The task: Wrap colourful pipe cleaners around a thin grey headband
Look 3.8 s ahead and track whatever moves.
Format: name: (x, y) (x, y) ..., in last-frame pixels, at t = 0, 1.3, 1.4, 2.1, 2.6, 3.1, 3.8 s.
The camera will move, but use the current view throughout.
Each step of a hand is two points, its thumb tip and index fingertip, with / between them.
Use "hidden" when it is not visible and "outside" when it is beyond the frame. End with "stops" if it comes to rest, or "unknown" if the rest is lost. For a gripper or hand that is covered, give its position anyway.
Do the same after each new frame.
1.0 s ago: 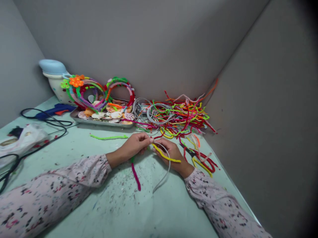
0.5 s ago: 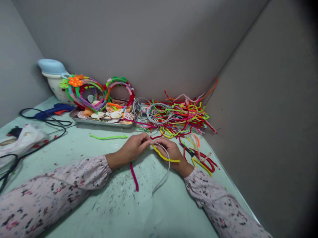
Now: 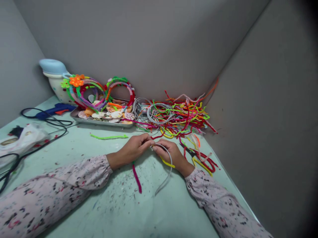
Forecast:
yellow pipe cleaner: (164, 161) (154, 144) (155, 145) (153, 149) (154, 142) (159, 138) (162, 133)
left hand: (153, 142)/(151, 146) (154, 145)/(153, 147) (155, 146)/(153, 147) (152, 150)/(149, 151) (153, 144)/(150, 145) stops
right hand: (154, 148)/(153, 150) (157, 146)/(155, 146) (157, 147)/(155, 147) (156, 151)/(153, 152) (159, 145)/(157, 142) (164, 136)/(156, 142) (159, 142)/(157, 146)

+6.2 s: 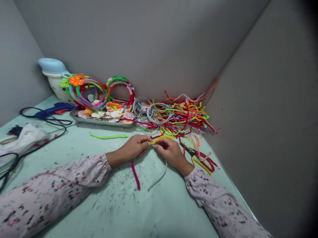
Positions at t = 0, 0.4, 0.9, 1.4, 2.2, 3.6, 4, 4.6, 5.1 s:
yellow pipe cleaner: (162, 137) (161, 141) (161, 143) (157, 155) (159, 155) (154, 163) stops

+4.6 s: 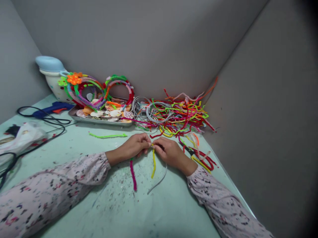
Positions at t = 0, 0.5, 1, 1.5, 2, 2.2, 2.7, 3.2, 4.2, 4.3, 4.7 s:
yellow pipe cleaner: (154, 162) (155, 161) (155, 161) (156, 161) (157, 155) (158, 154) (159, 155) (161, 156) (155, 142) (156, 140) (157, 138)
right hand: (155, 146)/(152, 147) (154, 148)/(153, 148) (155, 148)/(153, 148) (155, 147)/(154, 148) (158, 140)/(155, 139) (156, 143)/(153, 141) (155, 144)/(154, 143) (156, 145)/(154, 143) (160, 144)/(157, 142) (159, 141)/(159, 141) (160, 138)/(156, 144)

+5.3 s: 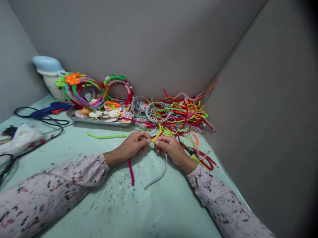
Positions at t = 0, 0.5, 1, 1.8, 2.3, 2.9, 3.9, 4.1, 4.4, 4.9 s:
yellow pipe cleaner: (159, 134) (159, 133) (160, 133) (162, 134) (161, 136) (160, 136) (157, 141) (158, 142) (154, 148) (155, 150)

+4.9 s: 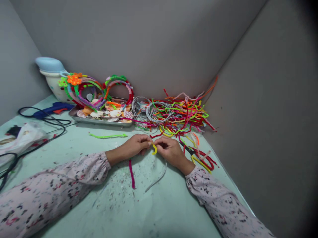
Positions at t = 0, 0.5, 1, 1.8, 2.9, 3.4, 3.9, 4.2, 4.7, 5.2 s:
yellow pipe cleaner: (156, 149) (155, 143) (157, 147) (155, 154) (154, 157) (156, 156) (157, 157) (158, 160) (159, 151) (160, 154)
right hand: (158, 146)/(153, 145) (159, 141)/(156, 142) (157, 143)/(156, 144) (156, 144)/(156, 145) (156, 145)/(156, 147) (157, 146)/(157, 148) (157, 148)/(157, 149) (157, 147)/(158, 149) (160, 142)/(157, 139) (155, 144)/(154, 140)

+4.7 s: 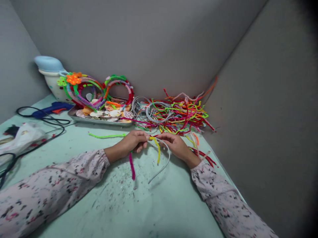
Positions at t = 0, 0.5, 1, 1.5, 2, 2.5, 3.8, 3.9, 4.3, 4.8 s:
yellow pipe cleaner: (158, 149) (160, 153) (153, 141) (153, 143) (154, 140) (155, 137) (161, 133) stops
right hand: (160, 141)/(156, 138) (155, 143)/(154, 139) (157, 144)/(154, 142) (160, 145)/(156, 145) (160, 143)/(157, 138) (159, 136)/(156, 143) (157, 141)/(157, 142) stops

